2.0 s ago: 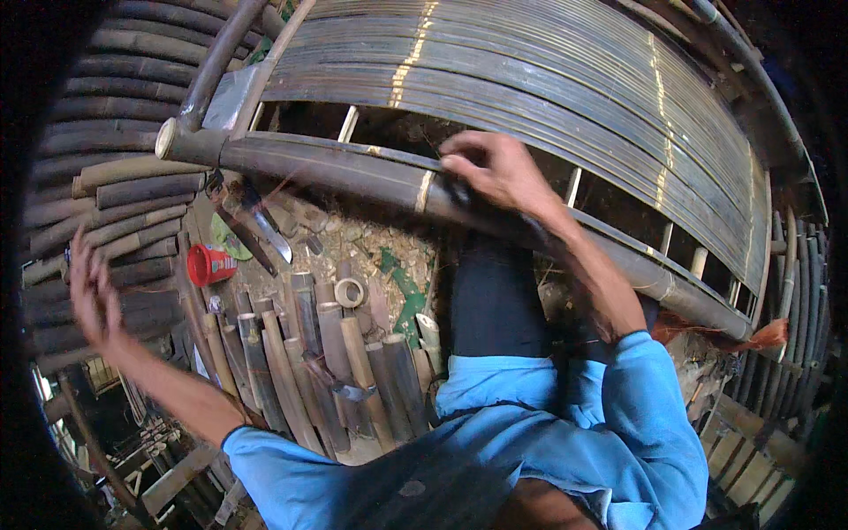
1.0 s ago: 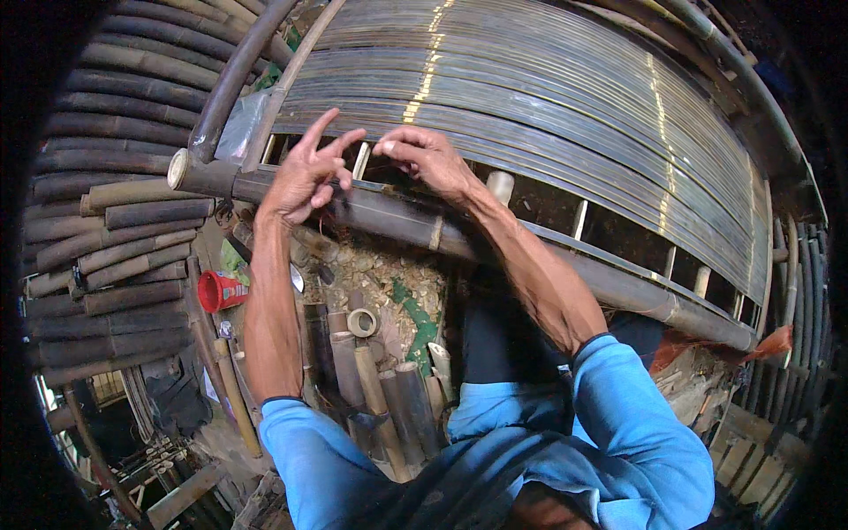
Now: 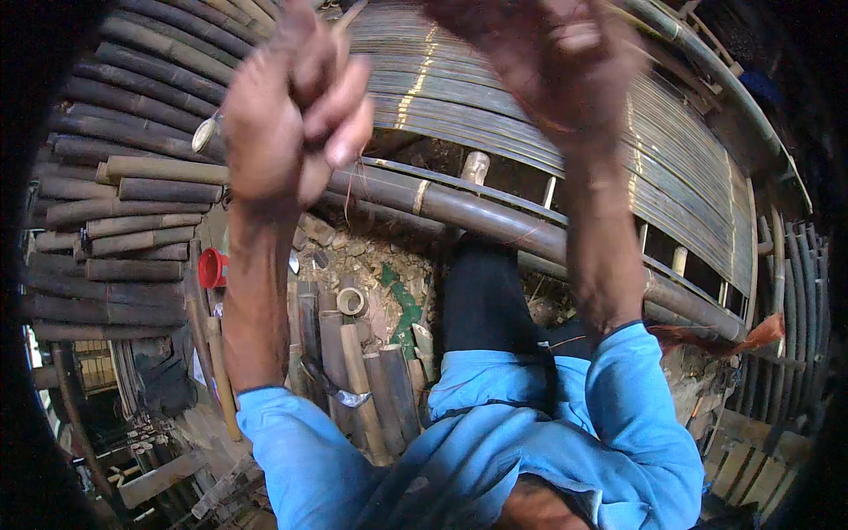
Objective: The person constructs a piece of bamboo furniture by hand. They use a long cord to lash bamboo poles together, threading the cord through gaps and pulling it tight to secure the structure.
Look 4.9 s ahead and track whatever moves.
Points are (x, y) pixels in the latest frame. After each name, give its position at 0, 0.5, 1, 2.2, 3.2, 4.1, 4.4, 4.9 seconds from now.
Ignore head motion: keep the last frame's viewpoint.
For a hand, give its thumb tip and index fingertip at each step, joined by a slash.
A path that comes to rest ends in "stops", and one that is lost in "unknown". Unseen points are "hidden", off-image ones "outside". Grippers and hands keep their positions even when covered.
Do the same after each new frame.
thin orange lashing cord: (352, 185) (553, 130) (360, 182) hidden hidden hidden hidden hidden
thin orange lashing cord: hidden hidden hidden (541, 240) (452, 274) (302, 206) (273, 295) (511, 258)
right hand: outside (774, 160)/(753, 114) unknown

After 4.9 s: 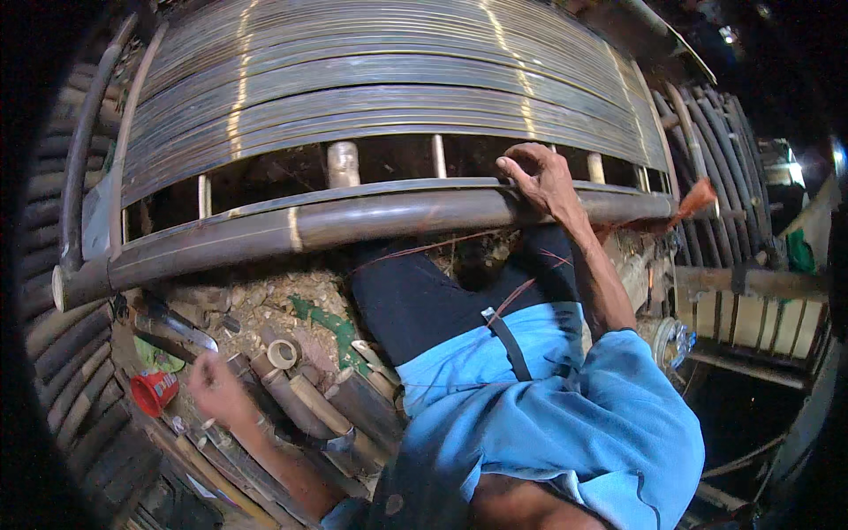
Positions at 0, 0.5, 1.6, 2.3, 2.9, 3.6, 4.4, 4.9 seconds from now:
thin orange lashing cord: (424, 246) (448, 247) (398, 147) (405, 142) (485, 117) (632, 178) (417, 252) (409, 191)
left hand: (217, 361)/(203, 356) (306, 263)/(319, 242) (375, 157)/(367, 139) (336, 152)/(340, 114) (484, 61)/(441, 24) (521, 214)/(509, 212) (117, 473)/(100, 464) (426, 200)/(398, 198)
right hand: (497, 161)/(503, 155) (484, 179)/(482, 175) (428, 154)/(423, 157) (462, 152)/(457, 155) (521, 160)/(495, 159) (786, 110)/(799, 127) (562, 180)/(552, 170) (460, 175)/(462, 168)

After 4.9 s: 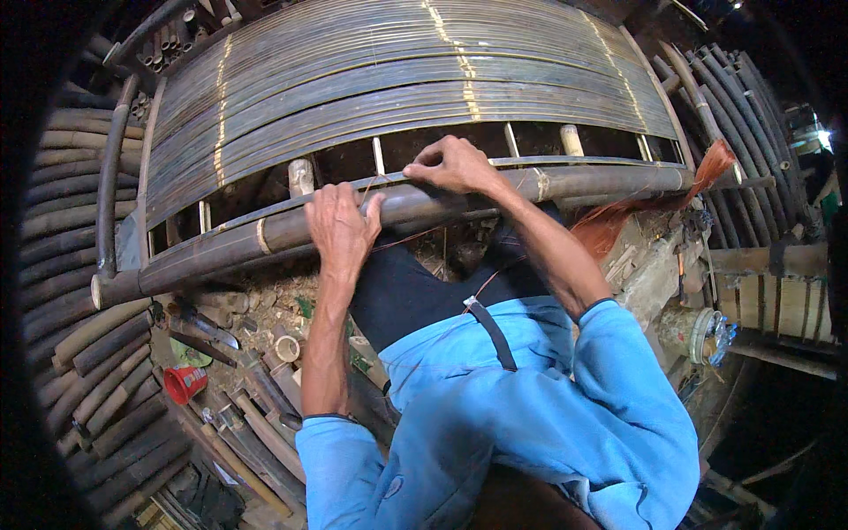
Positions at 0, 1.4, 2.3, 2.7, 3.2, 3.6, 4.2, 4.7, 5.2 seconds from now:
thin orange lashing cord: (367, 192) hidden hidden hidden hidden hidden hidden (421, 194) (421, 194)
thin orange lashing cord: hidden (373, 293) (474, 225) (447, 148) (481, 141) (565, 170) (522, 241) (475, 283) (495, 218)
left hand: (377, 198)/(351, 199) (409, 332)/(401, 344) (455, 239)/(449, 241) (349, 162)/(342, 164) (492, 148)/(480, 154) (518, 168)/(515, 155) (116, 412)/(109, 414) (502, 206)/(502, 220) (536, 224)/(520, 249)
right hand: (410, 169)/(420, 163) (380, 291)/(402, 265) (516, 227)/(512, 169) (522, 154)/(515, 149) (500, 156)/(499, 153) (611, 152)/(603, 156) (622, 210)/(618, 213) (455, 370)/(444, 365) (523, 166)/(532, 161)

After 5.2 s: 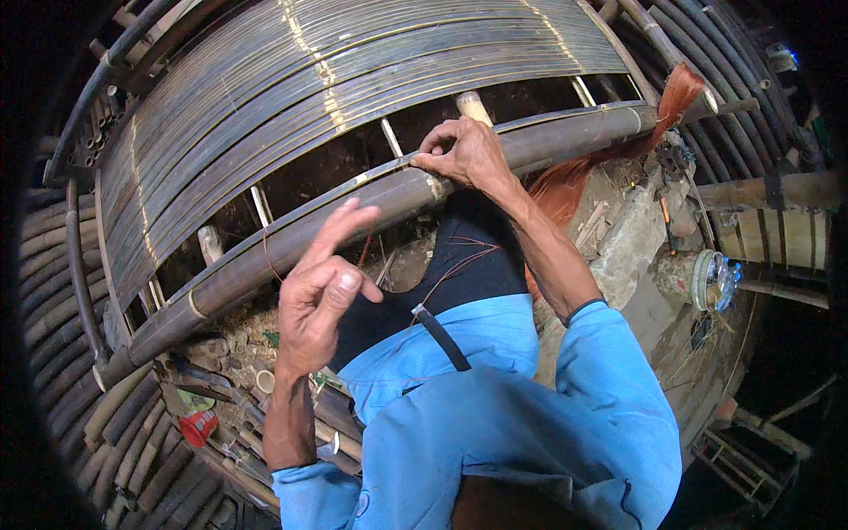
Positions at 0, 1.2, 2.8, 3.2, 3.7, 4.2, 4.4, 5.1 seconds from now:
thin orange lashing cord: (367, 246) (393, 234) hidden hidden hidden hidden hidden hidden
thin orange lashing cord: hidden hidden (593, 89) (608, 87) (645, 173) (491, 262) (506, 277) (640, 105)
left hand: (361, 275)/(374, 292) (433, 378)/(412, 358) (552, 108)/(541, 107) (574, 103)/(567, 95) (330, 72)/(329, 59) (92, 336)/(82, 330) (119, 352)/(108, 341) (311, 194)/(306, 174)
right hand: (415, 161)/(429, 150) (547, 102)/(556, 97) (588, 103)/(573, 93) (589, 94)/(585, 95) (719, 237)/(706, 240) (599, 253)/(597, 251) (598, 208)/(604, 198) (632, 119)/(614, 125)

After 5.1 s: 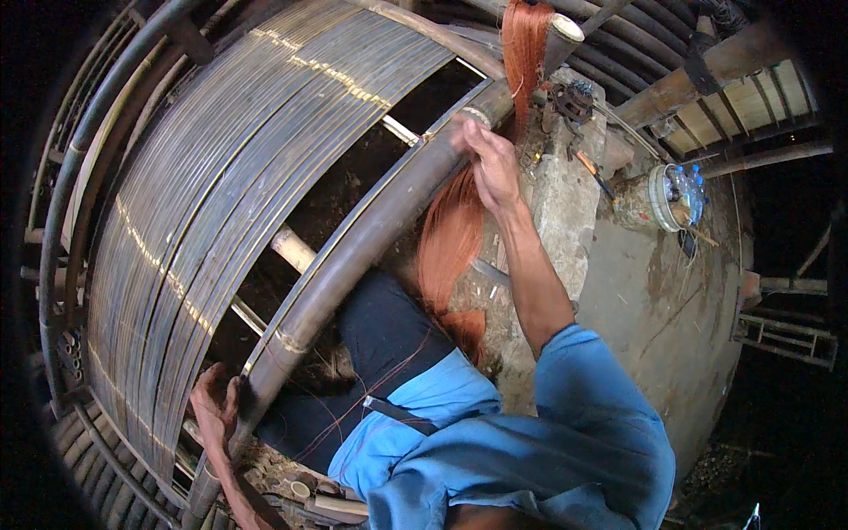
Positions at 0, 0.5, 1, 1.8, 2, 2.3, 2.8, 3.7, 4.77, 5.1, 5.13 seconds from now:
thin orange lashing cord: (435, 138) (425, 139) (434, 129) (422, 95) (422, 95) (422, 95) (422, 95) (411, 100) (409, 138) (409, 88) (408, 92)
long thin bamboo slat: hidden (279, 226) (322, 217) (337, 211) (339, 209) (337, 213) (341, 202) (267, 299) stops
left hand: (229, 381)/(217, 366) (232, 332)/(220, 327) (243, 341)/(233, 328) (249, 337)/(248, 331) (252, 337)/(252, 331) (256, 337)/(254, 332) (259, 330)/(243, 317) (305, 297)/(260, 267) (390, 137)/(388, 142) (405, 129)/(394, 113) (416, 129)/(404, 109)
right hand: (466, 126)/(451, 144) (476, 122)/(456, 141) (468, 99)/(453, 116) (433, 88)/(441, 96) (438, 86)/(445, 93) (435, 86)/(442, 91) (448, 86)/(458, 93) (420, 104)/(418, 121) (412, 131)/(408, 132) (419, 112)/(420, 105) (422, 114)/(422, 108)

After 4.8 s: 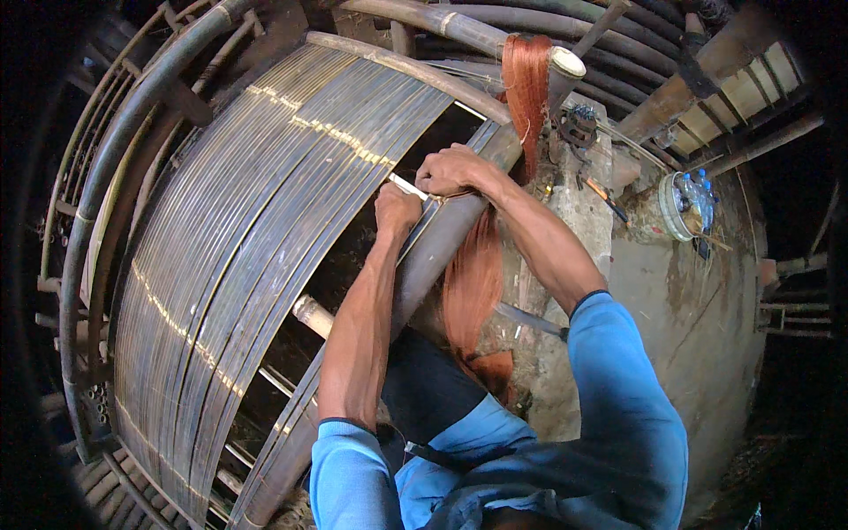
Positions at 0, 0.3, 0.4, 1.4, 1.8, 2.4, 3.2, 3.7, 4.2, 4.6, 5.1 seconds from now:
thin orange lashing cord: hidden hidden hidden hidden hidden hidden (316, 400) (318, 515) (279, 361) (286, 340) (476, 227)
thin orange lashing cord: (427, 196) (424, 157) (425, 166) (435, 205) (439, 200) (437, 219) (445, 233) (445, 233) hidden hidden hidden
long thin bamboo slat: (315, 368) (315, 368) (315, 368) (315, 368) (337, 333) (338, 329) (299, 382) stops
left hand: (406, 191)/(404, 196) (423, 191)/(409, 174) (434, 192)/(420, 171) (245, 481)/(223, 458) (385, 245)/(377, 246) (390, 245)/(384, 249) (350, 414)/(332, 418) outside/(321, 529) (270, 388)/(270, 389) (278, 380)/(279, 375) (265, 406)/(262, 399)
right hand: (428, 185)/(423, 184) (435, 174)/(435, 163) (438, 178)/(438, 169) (473, 205)/(483, 184) (446, 195)/(451, 190) (477, 197)/(470, 226) (532, 226)/(534, 216) (358, 514)/(345, 500) (295, 355)/(288, 338) (312, 338)/(314, 336) (795, 219)/(769, 186)

